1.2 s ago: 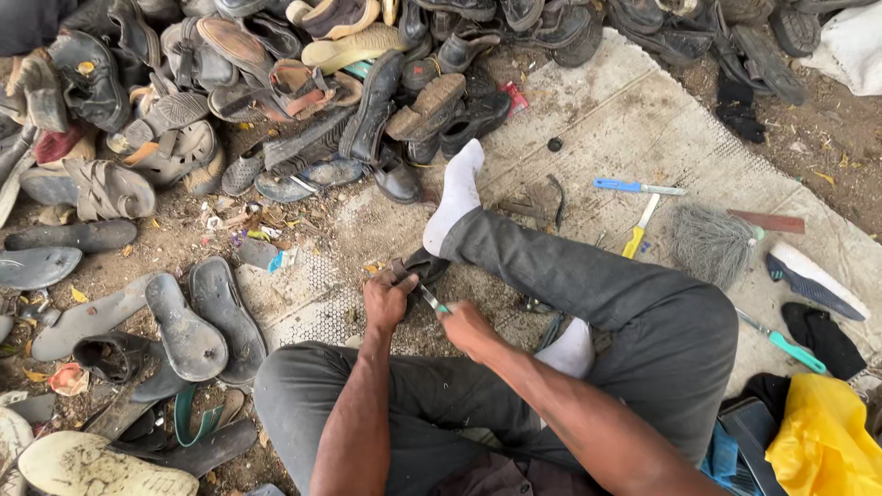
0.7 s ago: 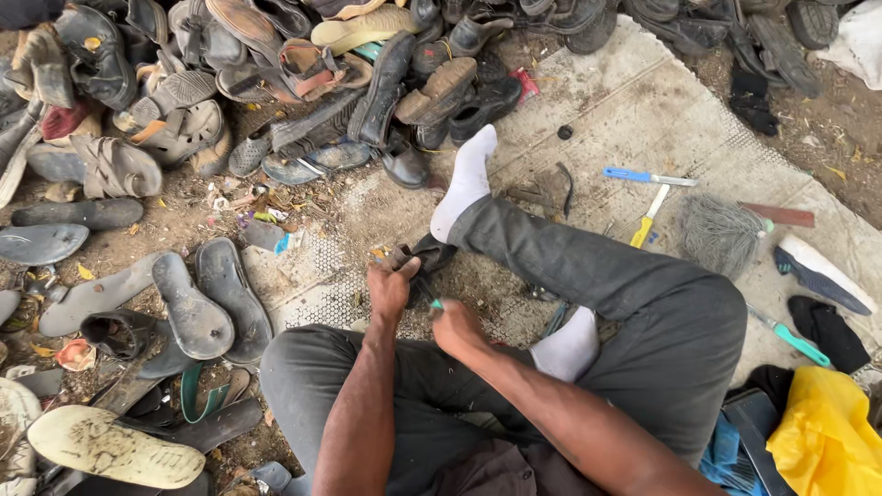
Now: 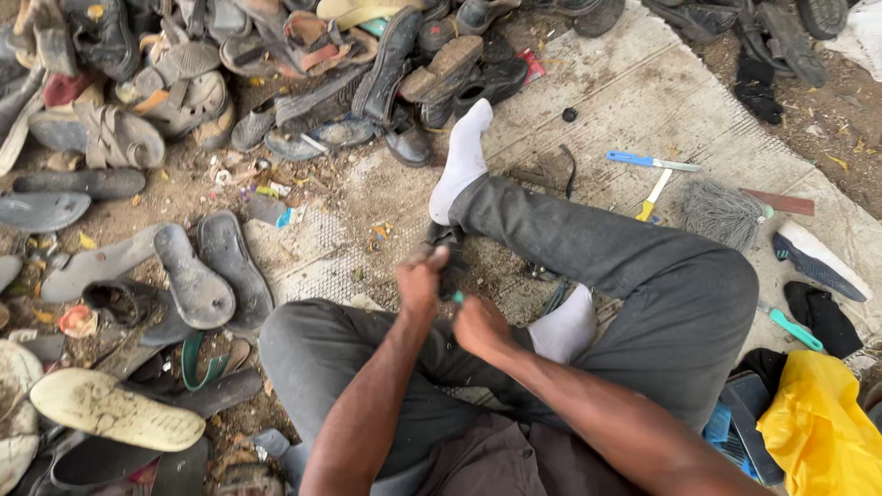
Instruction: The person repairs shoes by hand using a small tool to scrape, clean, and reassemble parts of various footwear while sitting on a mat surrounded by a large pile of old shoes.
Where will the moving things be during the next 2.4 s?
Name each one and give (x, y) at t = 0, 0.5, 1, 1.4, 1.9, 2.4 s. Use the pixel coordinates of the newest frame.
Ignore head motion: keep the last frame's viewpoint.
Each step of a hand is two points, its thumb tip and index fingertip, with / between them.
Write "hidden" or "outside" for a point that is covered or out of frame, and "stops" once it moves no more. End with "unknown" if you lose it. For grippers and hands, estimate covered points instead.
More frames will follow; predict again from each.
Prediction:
worn black shoe: (446, 260) (459, 271) (466, 272) (460, 272) (467, 268) (421, 260)
knife with teal handle: (458, 298) (472, 325) (472, 343) (464, 324) (477, 331) (488, 280)
left hand: (448, 248)/(442, 257) (447, 253)/(445, 261) (451, 252)/(451, 255) (444, 251)/(449, 255) (464, 297)/(461, 299) (465, 264)/(456, 259)
right hand: (465, 320)/(466, 317) (477, 340)/(482, 341) (470, 353)/(471, 353) (458, 328)/(456, 334) (474, 336)/(472, 337) (488, 289)/(492, 291)

